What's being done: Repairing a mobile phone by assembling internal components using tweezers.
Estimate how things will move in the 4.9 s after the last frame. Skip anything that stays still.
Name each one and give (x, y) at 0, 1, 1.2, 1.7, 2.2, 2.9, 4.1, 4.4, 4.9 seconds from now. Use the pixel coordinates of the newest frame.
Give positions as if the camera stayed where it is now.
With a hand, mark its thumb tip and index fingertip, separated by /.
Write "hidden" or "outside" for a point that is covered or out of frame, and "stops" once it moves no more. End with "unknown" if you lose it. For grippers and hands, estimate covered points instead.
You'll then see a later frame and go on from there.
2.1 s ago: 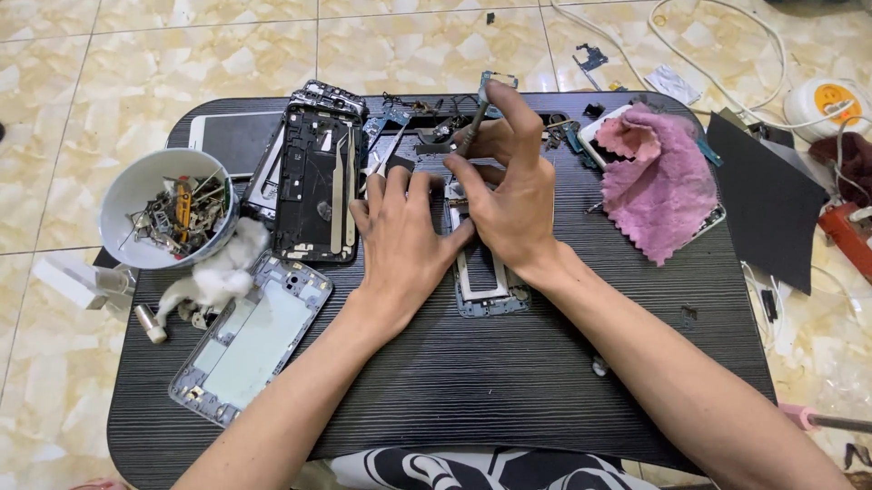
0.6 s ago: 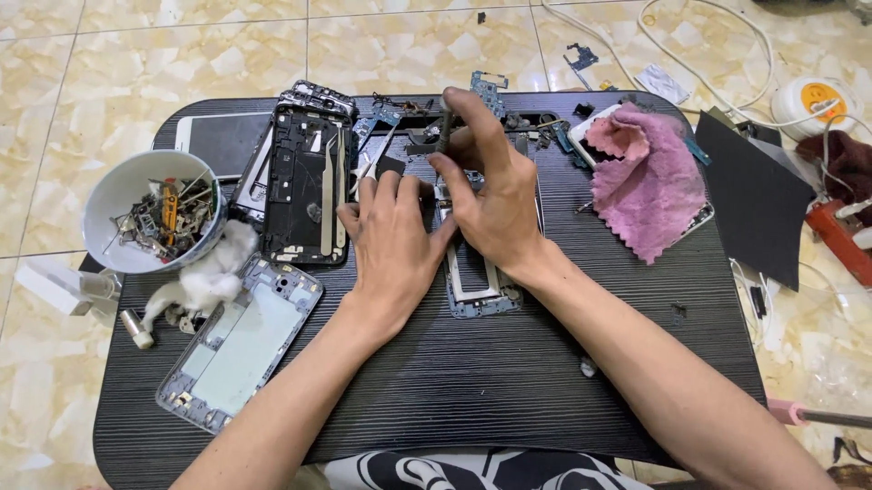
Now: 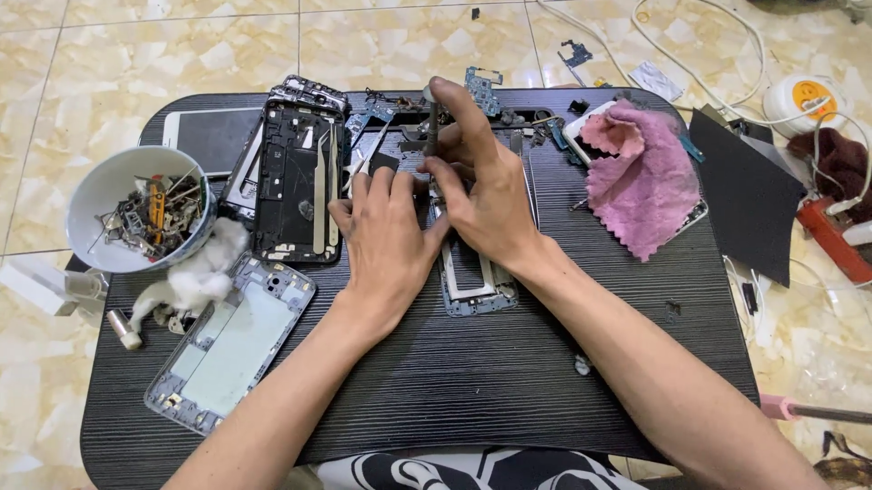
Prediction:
precision screwdriver: (433, 129) (439, 124) (448, 122) (445, 124) (469, 128) (472, 131) (471, 130) (466, 130) (446, 153)
right hand: (435, 166)/(441, 86) (437, 161)/(449, 78) (432, 157)/(465, 74) (444, 161)/(463, 74) (446, 160)/(501, 74) (451, 170)/(498, 84) (450, 164)/(498, 85) (445, 166)/(491, 87) (440, 178)/(457, 112)

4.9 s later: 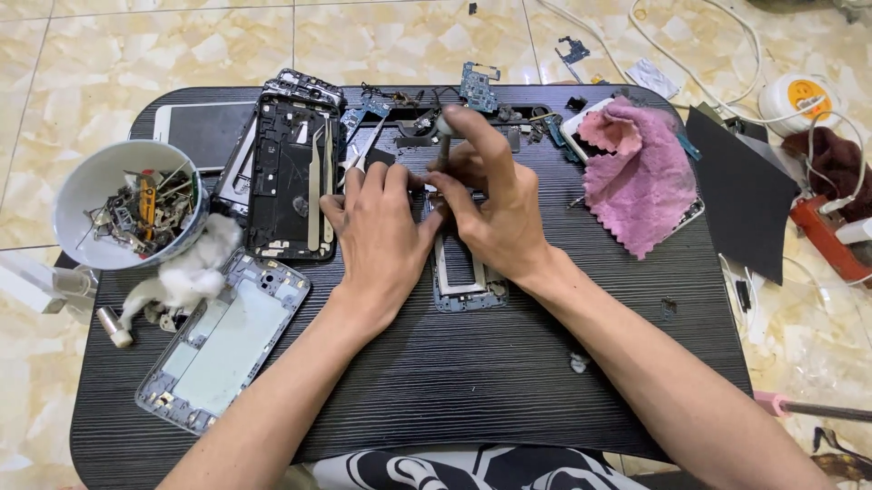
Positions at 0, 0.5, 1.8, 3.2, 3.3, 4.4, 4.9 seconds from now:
precision screwdriver: (443, 152) (444, 149) (440, 145) (444, 140) (436, 141) (435, 148) (471, 130)
right hand: (436, 178)/(454, 111) (441, 181)/(460, 108) (416, 181)/(454, 98) (430, 177)/(449, 97) (418, 177)/(441, 97) (422, 177)/(440, 98) (455, 159)/(507, 78)

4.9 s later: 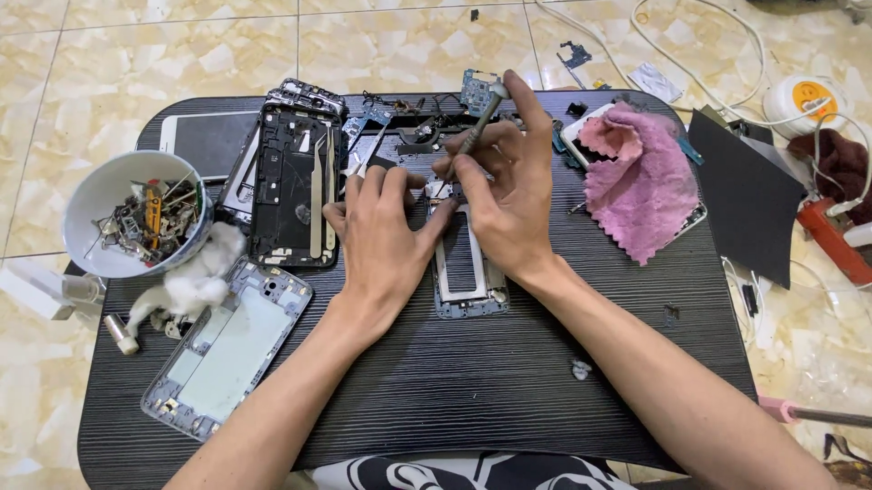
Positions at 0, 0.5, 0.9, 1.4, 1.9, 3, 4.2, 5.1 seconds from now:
precision screwdriver: (476, 132) (490, 129) (488, 128) (465, 132) (463, 128) (439, 136) (459, 120) (530, 131)
left hand: (450, 207)/(417, 193) (412, 169)/(405, 165) (394, 161)/(387, 142) (444, 203)/(420, 187) (446, 206)/(421, 191) (446, 213)/(422, 196) (453, 204)/(423, 190) (418, 165)/(418, 147)
right hand: (460, 162)/(511, 81) (470, 155)/(531, 75) (470, 154)/(526, 75) (450, 155)/(497, 83) (448, 157)/(488, 87) (436, 164)/(448, 87) (453, 148)/(498, 62) (512, 160)/(570, 81)

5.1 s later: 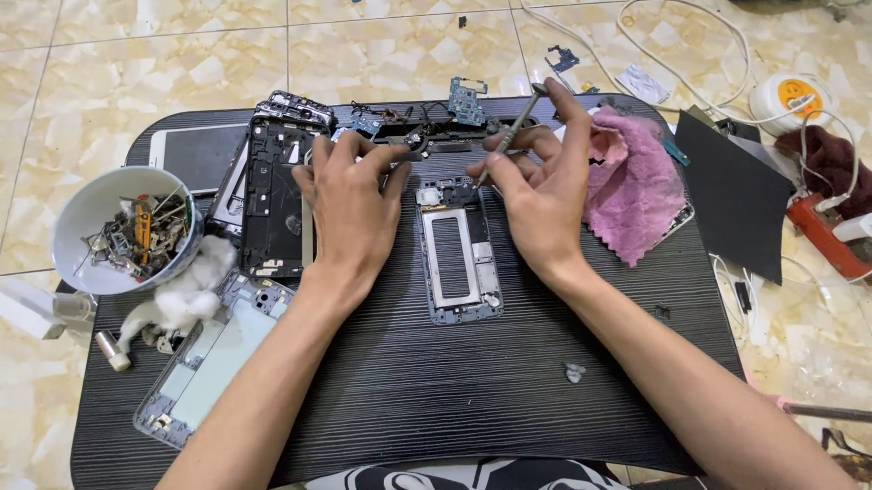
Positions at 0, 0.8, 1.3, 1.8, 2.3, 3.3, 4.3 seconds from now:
precision screwdriver: (512, 132) (510, 155) (484, 166) stops
curved metal tweezers: hidden (502, 182) (501, 186) (477, 181) (473, 196) (477, 202) (487, 200)
left hand: (404, 168)/(404, 151) (451, 205)/(432, 173) (457, 208)/(433, 174) stops
right hand: (497, 161)/(551, 82) (515, 164)/(527, 163) (490, 189)/(498, 182) (498, 189)/(478, 191) (487, 196)/(480, 208) (484, 201)/(472, 208) (497, 195)/(485, 204)

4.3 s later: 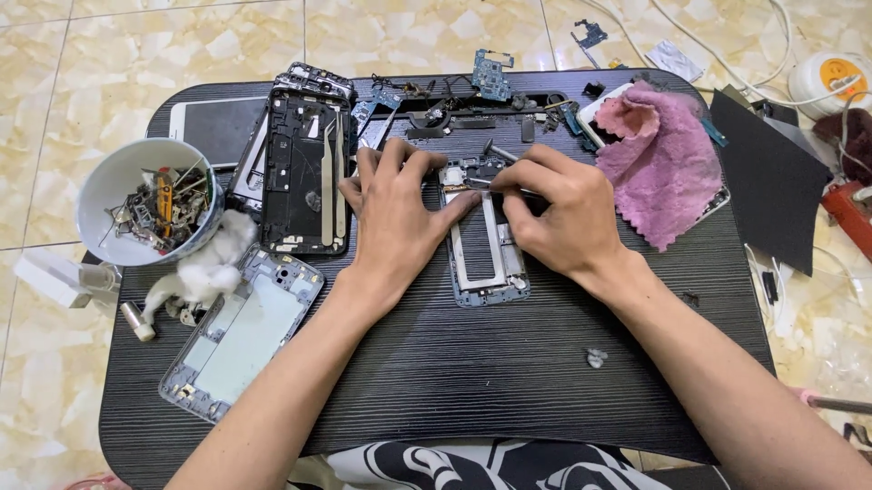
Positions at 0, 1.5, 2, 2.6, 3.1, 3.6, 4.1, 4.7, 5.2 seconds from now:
curved metal tweezers: (501, 188) (501, 179) (500, 184) (491, 181) (491, 184) (494, 183) (483, 189) (492, 191) (464, 193)
right hand: (512, 183)/(499, 192) (503, 181)/(501, 175) (506, 186)/(504, 184) (503, 178)/(504, 177) (498, 178)/(501, 181) (493, 179)/(493, 178) (482, 185)/(482, 182) (485, 187)/(488, 186) (472, 186)/(480, 190)

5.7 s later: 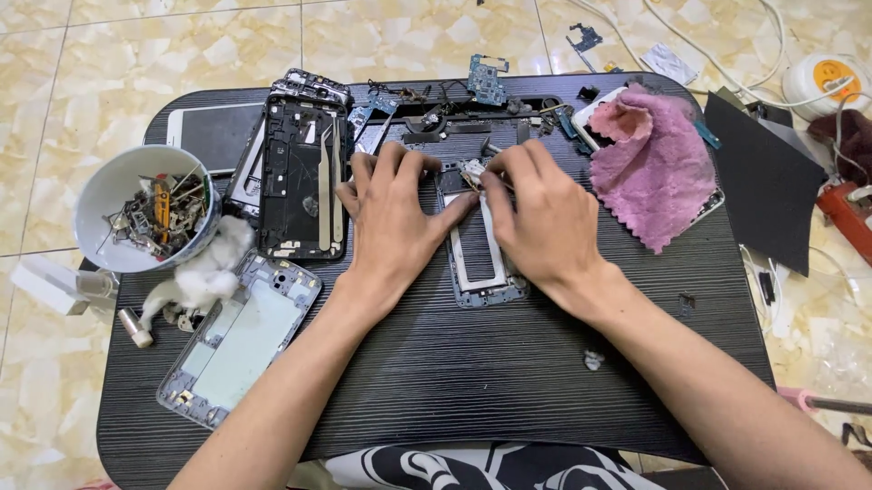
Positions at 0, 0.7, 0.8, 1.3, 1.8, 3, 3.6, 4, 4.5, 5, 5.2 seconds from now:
phone midframe with silver battery opening: (482, 235) (488, 235) (488, 235) (494, 250) (494, 250) (493, 250) (477, 252) (479, 246) (474, 249) stops
curved metal tweezers: (490, 181) (509, 187) (510, 190) (509, 209) (515, 183) (505, 206) (501, 201) (512, 193) stops
small silver speaker module: (473, 171) (483, 169) (483, 169) (452, 155) (444, 144) stops
left hand: (469, 198)/(437, 172) (477, 185)/(462, 172) (477, 184)/(464, 171) (443, 161)/(438, 165) (436, 145)/(429, 142) (457, 183)/(446, 178) (465, 220)/(453, 177) (464, 220)/(456, 175) (471, 212)/(461, 177) (473, 221)/(463, 171) (474, 220)/(463, 169)
right hand: (485, 177)/(493, 172) (498, 186)/(509, 184) (489, 196)/(506, 184) (497, 218)/(513, 203) (523, 185)/(526, 175) (502, 215)/(504, 178) (492, 221)/(497, 179) (502, 215)/(509, 185) stops

